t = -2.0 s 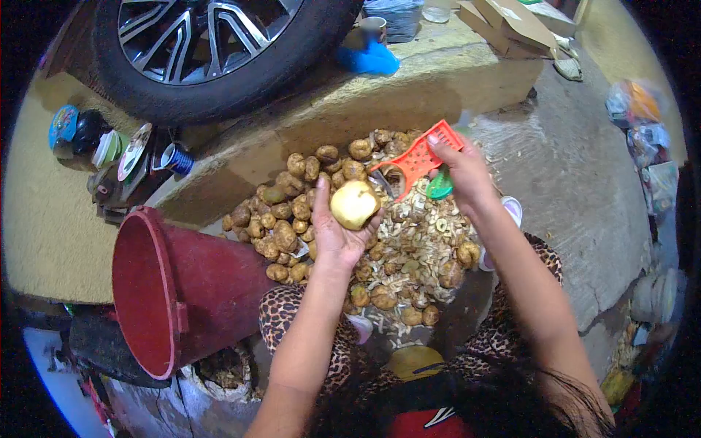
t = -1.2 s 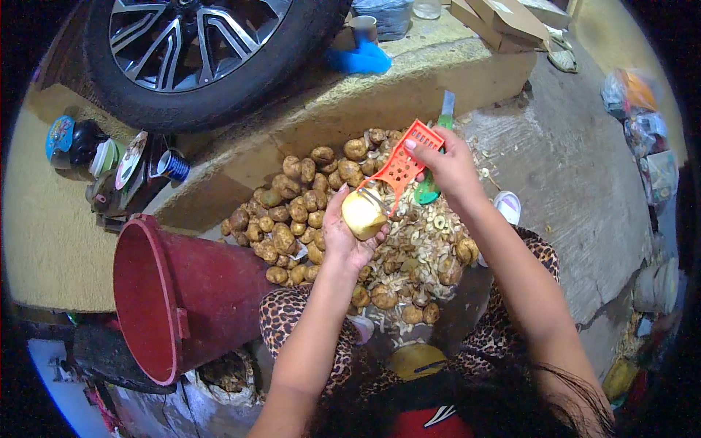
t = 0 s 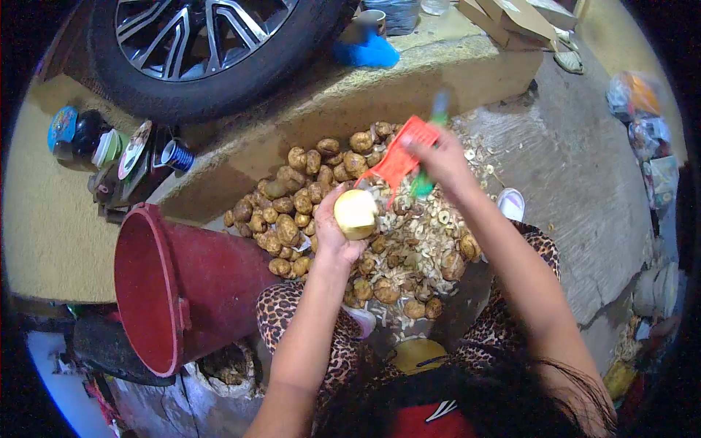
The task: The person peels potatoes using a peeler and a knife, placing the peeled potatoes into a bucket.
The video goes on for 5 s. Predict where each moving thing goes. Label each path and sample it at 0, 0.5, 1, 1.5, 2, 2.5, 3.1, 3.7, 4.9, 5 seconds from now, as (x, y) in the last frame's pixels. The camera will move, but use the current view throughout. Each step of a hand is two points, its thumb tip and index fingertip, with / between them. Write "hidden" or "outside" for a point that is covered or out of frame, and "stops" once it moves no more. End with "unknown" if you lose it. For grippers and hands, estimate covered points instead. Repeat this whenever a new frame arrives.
orange plastic peeler: (398, 161) (449, 129) (457, 147) (443, 142) (433, 143) (391, 203) (396, 334) (417, 299) (420, 243) (417, 241)
green-handled knife: (433, 142) (481, 120) (485, 119) (460, 103) (445, 101) (393, 156) (389, 307) (413, 261) (422, 212) (419, 211)
round peeled potato: (356, 214) (136, 270) hidden hidden hidden hidden hidden hidden hidden hidden
brown potato with a dark blemish: hidden hidden hidden hidden (299, 201) (315, 212) (357, 277) (363, 267) hidden hidden
left hand: (338, 185)/(359, 192) (135, 265)/(126, 257) (232, 185)/(219, 171) (309, 226)/(297, 217) (299, 197)/(302, 208) (320, 233)/(329, 195) (373, 302)/(353, 264) (374, 284)/(359, 268) (331, 215)/(313, 208) (331, 217)/(316, 209)
right hand: (408, 140)/(416, 140) (458, 106)/(462, 108) (459, 122)/(465, 119) (442, 124)/(453, 125) (431, 130)/(444, 128) (391, 198)/(394, 183) (408, 334)/(405, 327) (420, 300)/(420, 287) (427, 246)/(428, 237) (423, 244)/(426, 235)

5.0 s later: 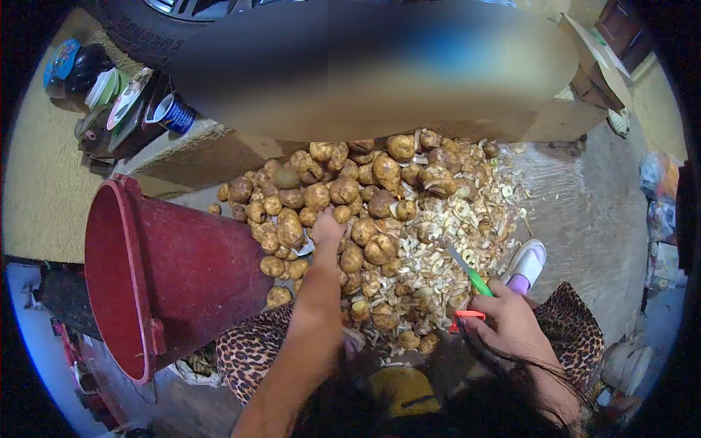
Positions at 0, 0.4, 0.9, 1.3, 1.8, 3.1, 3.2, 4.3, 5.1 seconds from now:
orange plastic peeler: (467, 318) (466, 302) (486, 290) (481, 337) (489, 324) (444, 319) (443, 326) (442, 320) (447, 320)
green-handled knife: (479, 281) (477, 251) (516, 287) (528, 320) (514, 281) (454, 287) (458, 290) (455, 284) (460, 289)
large oval potato: hidden (360, 196) (357, 311) (404, 337) (407, 287) (423, 281) (418, 274) (421, 262) (428, 279)
left hand: (345, 226)/(329, 213) (358, 211)/(351, 185) (315, 276)/(371, 282) (383, 308)/(426, 312) (382, 255)/(415, 261) (413, 250)/(434, 251) (400, 244)/(425, 245) (400, 239)/(415, 240) (410, 250)/(440, 259)
right hand: (473, 323)/(479, 313) (468, 298)/(475, 286) (518, 260)/(501, 261) (503, 328)/(501, 302) (499, 324)/(501, 310) (467, 319)/(455, 310) (453, 326)/(452, 319) (455, 320)/(455, 312) (467, 322)/(460, 315)

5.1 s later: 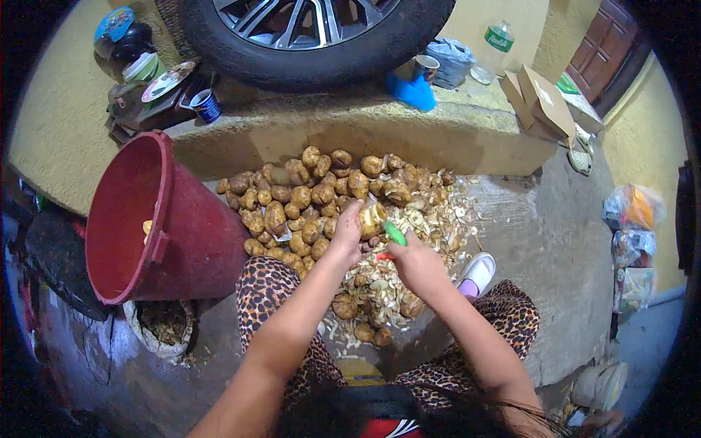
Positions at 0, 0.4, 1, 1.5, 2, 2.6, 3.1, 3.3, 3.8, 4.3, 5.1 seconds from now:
orange plastic peeler: (384, 256) (418, 242) (407, 225) (433, 203) (440, 200) (428, 206) (424, 214) (437, 200) (406, 225) (446, 196) (454, 189)
green-handled knife: (393, 232) (436, 209) (437, 213) (459, 202) (463, 205) (455, 202) (448, 212) (460, 207) (435, 213) (483, 190) (481, 194)
large oval potato: (370, 220) (362, 219) (385, 242) (381, 237) (384, 234) (386, 243) (380, 240) (380, 241) (376, 233) stops
left hand: (359, 198)/(378, 208) (353, 196)/(367, 207) (396, 266)/(395, 224) (386, 261)/(387, 223) (398, 254)/(393, 221) (394, 266)/(391, 234) (392, 265)/(384, 228) (394, 267)/(388, 229) (361, 208)/(389, 214) (353, 207)/(379, 220) (362, 211)/(384, 218)
right hand: (400, 259)/(394, 254) (418, 235)/(426, 230) (414, 216)/(418, 203) (442, 189)/(444, 190) (451, 186)/(447, 187) (440, 190)/(439, 191) (437, 196)/(433, 197) (450, 186)/(447, 188) (414, 209)/(417, 210) (454, 190)/(457, 194) (460, 182)/(459, 187)

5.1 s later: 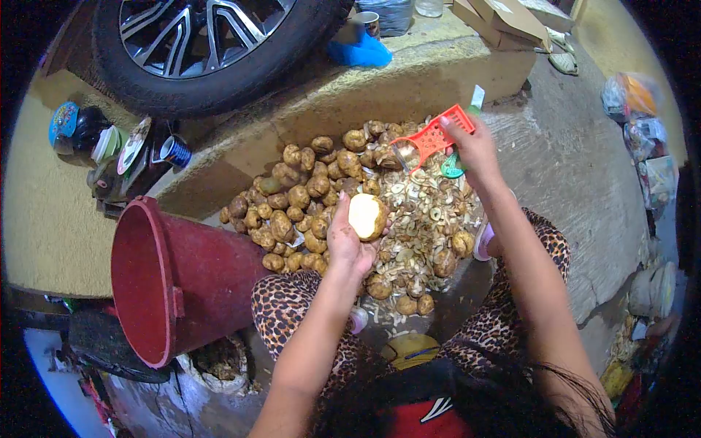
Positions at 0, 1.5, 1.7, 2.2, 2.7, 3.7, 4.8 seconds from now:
orange plastic peeler: (433, 137) (409, 165) (416, 159) (412, 168) (416, 159) (410, 177) (400, 196)
green-handled knife: (464, 132) (440, 154) (445, 150) (441, 157) (446, 152) (438, 165) (429, 177)
left hand: (344, 197)/(370, 195) (347, 193)/(364, 195) (351, 193)/(365, 194) (336, 191)/(362, 196) (344, 193)/(360, 198) (362, 196)/(383, 204) (359, 194)/(385, 205)
right hand: (435, 127)/(437, 132) (416, 144)/(418, 149) (421, 141)/(422, 146) (420, 146)/(420, 150) (426, 141)/(426, 143) (415, 157)/(416, 160) (406, 171)/(407, 176)

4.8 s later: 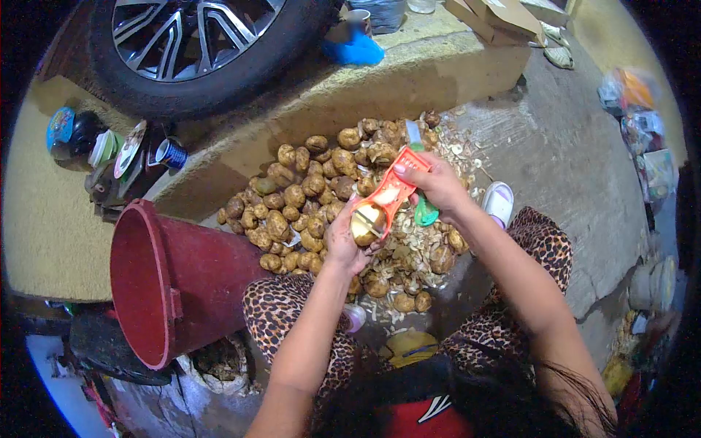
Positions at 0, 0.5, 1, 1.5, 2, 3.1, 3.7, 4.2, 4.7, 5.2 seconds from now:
orange plastic peeler: (391, 194) (425, 149) (418, 157) (405, 174) (409, 160) (403, 172) (410, 152) (394, 186) (424, 151) (388, 196)
green-handled knife: (421, 174) (455, 147) (450, 150) (436, 163) (441, 145) (434, 156) (444, 139) (426, 165) (454, 151) (422, 172)
large oval potato: (368, 223) (365, 226) (371, 226) (355, 214) (360, 219) (361, 214) (369, 217) (369, 220) (365, 220) (364, 218)
left hand: (350, 193)/(377, 204) (350, 199)/(378, 212) (358, 199)/(384, 209) (335, 190)/(361, 195) (346, 192)/(371, 197) (337, 192)/(366, 193) (349, 191)/(373, 195) (347, 189)/(374, 198) (348, 191)/(374, 201) (345, 194)/(360, 193)
right hand: (397, 169)/(398, 173) (432, 134)/(433, 140) (431, 135)/(430, 142) (415, 151)/(415, 157) (419, 139)/(423, 142) (411, 148)/(415, 155) (420, 132)/(421, 137) (407, 154)/(408, 159) (433, 135)/(434, 141) (395, 176)/(400, 178)

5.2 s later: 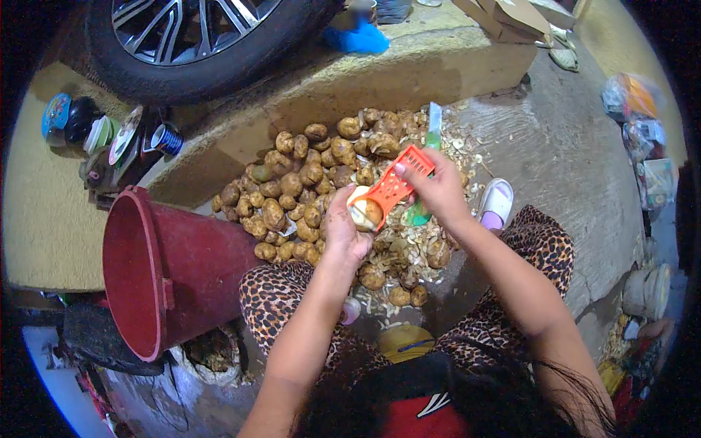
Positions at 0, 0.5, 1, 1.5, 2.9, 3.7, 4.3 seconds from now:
orange plastic peeler: (391, 187) (429, 143) (393, 185) (392, 188) (419, 165) (418, 158) (419, 163)
green-handled knife: (427, 164) (457, 146) (428, 166) (425, 170) (450, 149) (453, 141) (450, 147)
large oval potato: (365, 209) (358, 209) (362, 212) (358, 211) (357, 188) (375, 205) (386, 212)
left hand: (347, 183)/(362, 183) (342, 180)/(363, 188) (342, 183)/(359, 181) (341, 182)/(355, 186) (374, 199)/(349, 174) (401, 225)/(388, 188) (396, 231)/(393, 190)
right hand: (400, 167)/(404, 169) (434, 131)/(434, 134) (403, 157)/(407, 163) (406, 158)/(407, 162) (424, 147)/(429, 153) (432, 130)/(431, 136) (425, 139)/(427, 145)

